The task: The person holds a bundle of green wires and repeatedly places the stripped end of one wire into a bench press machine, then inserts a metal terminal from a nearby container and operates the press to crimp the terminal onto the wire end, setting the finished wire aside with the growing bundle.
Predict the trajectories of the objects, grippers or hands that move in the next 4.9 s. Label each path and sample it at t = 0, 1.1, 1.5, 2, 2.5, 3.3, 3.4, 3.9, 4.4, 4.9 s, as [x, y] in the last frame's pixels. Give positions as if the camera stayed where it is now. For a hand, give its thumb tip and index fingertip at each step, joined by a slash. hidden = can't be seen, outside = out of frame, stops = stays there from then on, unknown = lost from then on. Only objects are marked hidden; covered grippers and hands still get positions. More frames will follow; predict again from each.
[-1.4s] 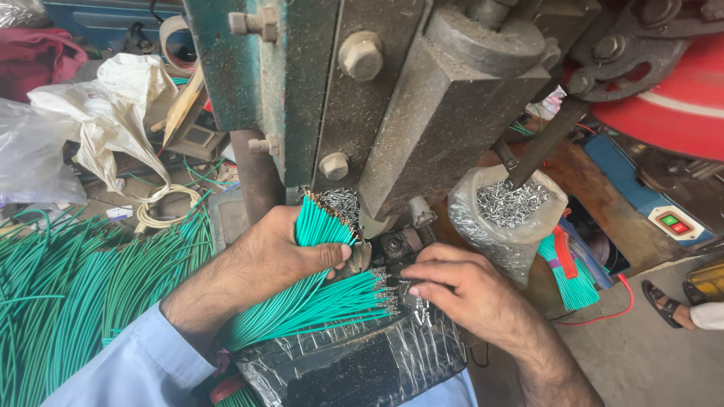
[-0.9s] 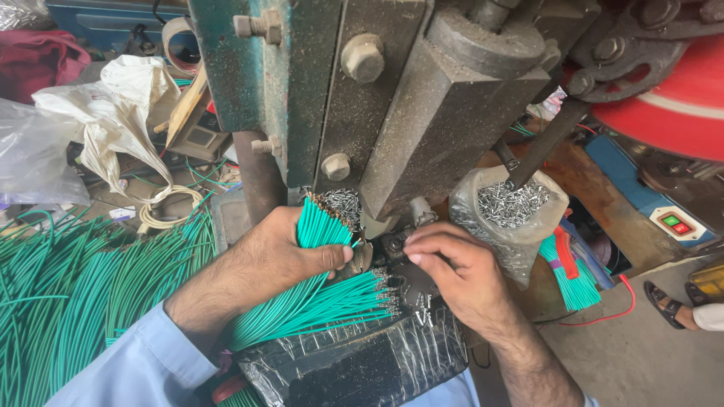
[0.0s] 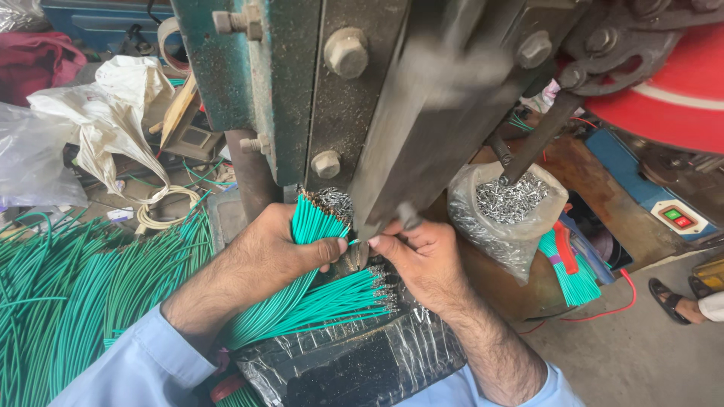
small metal terminal: hidden hidden hidden [413, 293] [373, 238] hidden hidden hidden hidden hidden
small metal terminal: hidden hidden hidden hidden hidden hidden hidden [397, 241] [366, 238] hidden
left hand: [339, 249]/[330, 260] [338, 250]/[338, 252] [339, 249]/[335, 255] [346, 255]/[348, 259] [336, 251]/[337, 256] [349, 264]/[348, 262] [348, 262]/[348, 260] [342, 255]/[342, 260] stops
right hand: [375, 241]/[372, 239] [380, 240]/[375, 234] [375, 243]/[373, 239] [418, 298]/[420, 285] [393, 244]/[387, 234] [414, 272]/[403, 264] [429, 287]/[423, 276] [410, 248]/[402, 239] [379, 242]/[374, 240] [413, 276]/[407, 267]

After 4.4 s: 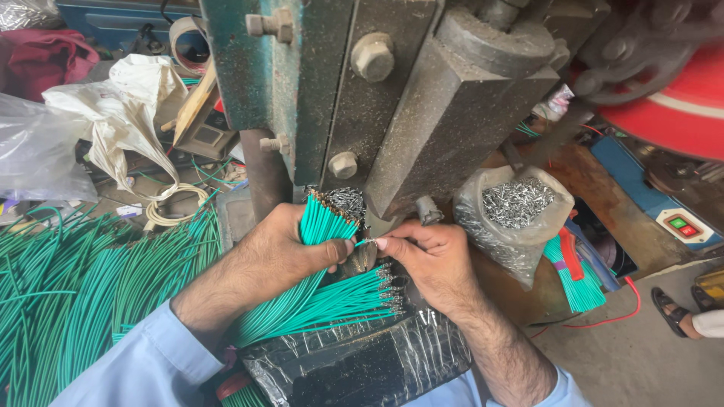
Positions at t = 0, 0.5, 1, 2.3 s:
right hand: [385, 244]/[380, 241] [419, 278]/[413, 269] [404, 249]/[395, 241] [381, 243]/[377, 239]

